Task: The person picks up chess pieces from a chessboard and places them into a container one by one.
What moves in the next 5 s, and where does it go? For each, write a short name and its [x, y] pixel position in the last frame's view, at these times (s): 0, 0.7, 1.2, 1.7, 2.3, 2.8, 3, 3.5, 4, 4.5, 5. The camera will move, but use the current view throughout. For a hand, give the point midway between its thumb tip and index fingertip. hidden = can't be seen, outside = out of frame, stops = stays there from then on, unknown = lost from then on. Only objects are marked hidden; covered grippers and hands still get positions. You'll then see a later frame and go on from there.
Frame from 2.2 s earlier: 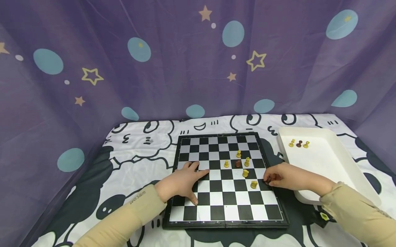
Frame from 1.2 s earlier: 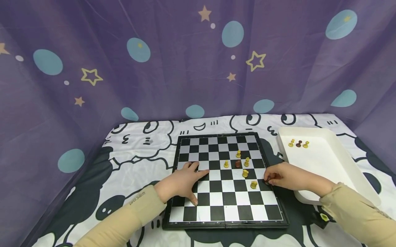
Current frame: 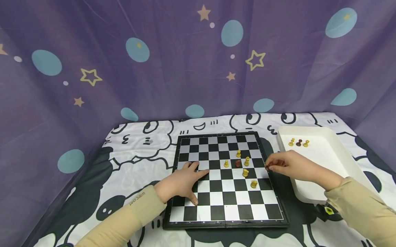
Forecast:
dark brown chess pawn: [267, 168] [274, 155] [287, 143] [292, 143] [292, 148] stops
right hand: [263, 168] [271, 156] [284, 143] [288, 142] [287, 147] [285, 148] [286, 149] [288, 150] [288, 148] [289, 145] [288, 143]

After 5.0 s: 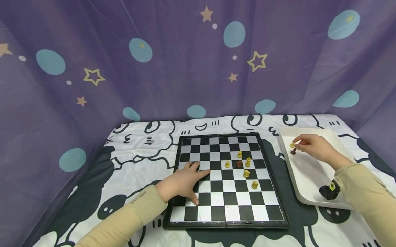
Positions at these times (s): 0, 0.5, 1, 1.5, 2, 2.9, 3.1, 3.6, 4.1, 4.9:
right hand: [289, 145] [285, 145] [279, 148] [271, 149] [259, 152] [244, 160] [243, 161] [243, 162] [243, 161] [247, 156]

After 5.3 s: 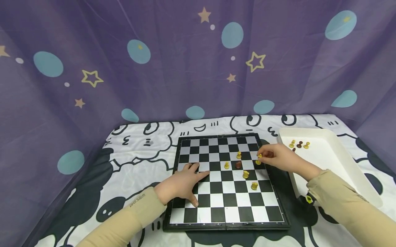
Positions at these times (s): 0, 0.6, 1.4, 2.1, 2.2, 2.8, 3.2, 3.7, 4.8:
tall yellow chess piece: [259, 160] [267, 160] [289, 145] [304, 143] [304, 143] [304, 149] stops
right hand: [253, 158] [262, 158] [285, 144] [298, 142] [298, 143] [299, 147] [299, 149] [299, 150] [298, 142]

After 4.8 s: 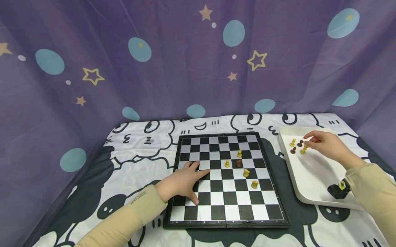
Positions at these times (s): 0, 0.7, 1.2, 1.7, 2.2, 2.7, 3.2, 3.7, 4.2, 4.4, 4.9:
right hand: [299, 141] [284, 141] [271, 145] [256, 147] [245, 147] [239, 149] [235, 152] stops

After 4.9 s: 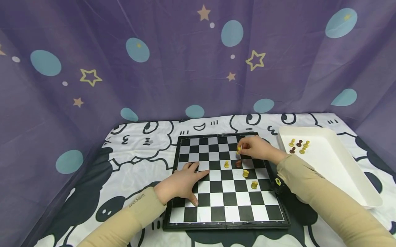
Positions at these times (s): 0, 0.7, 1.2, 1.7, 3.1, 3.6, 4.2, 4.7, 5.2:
yellow chess piece: [239, 150] [245, 150] [258, 149] [279, 141] [314, 147] [313, 150] [310, 150] stops
right hand: [234, 152] [239, 151] [253, 150] [274, 143] [307, 147] [309, 151] [306, 151] [309, 150] [310, 147]

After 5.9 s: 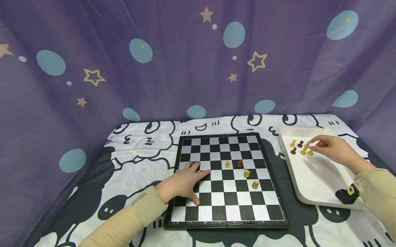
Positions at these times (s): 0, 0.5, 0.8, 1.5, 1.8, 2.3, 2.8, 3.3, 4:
right hand: [305, 146] [297, 147] [290, 148] [266, 157] [256, 167] [250, 176] [248, 179] [248, 182] [250, 187]

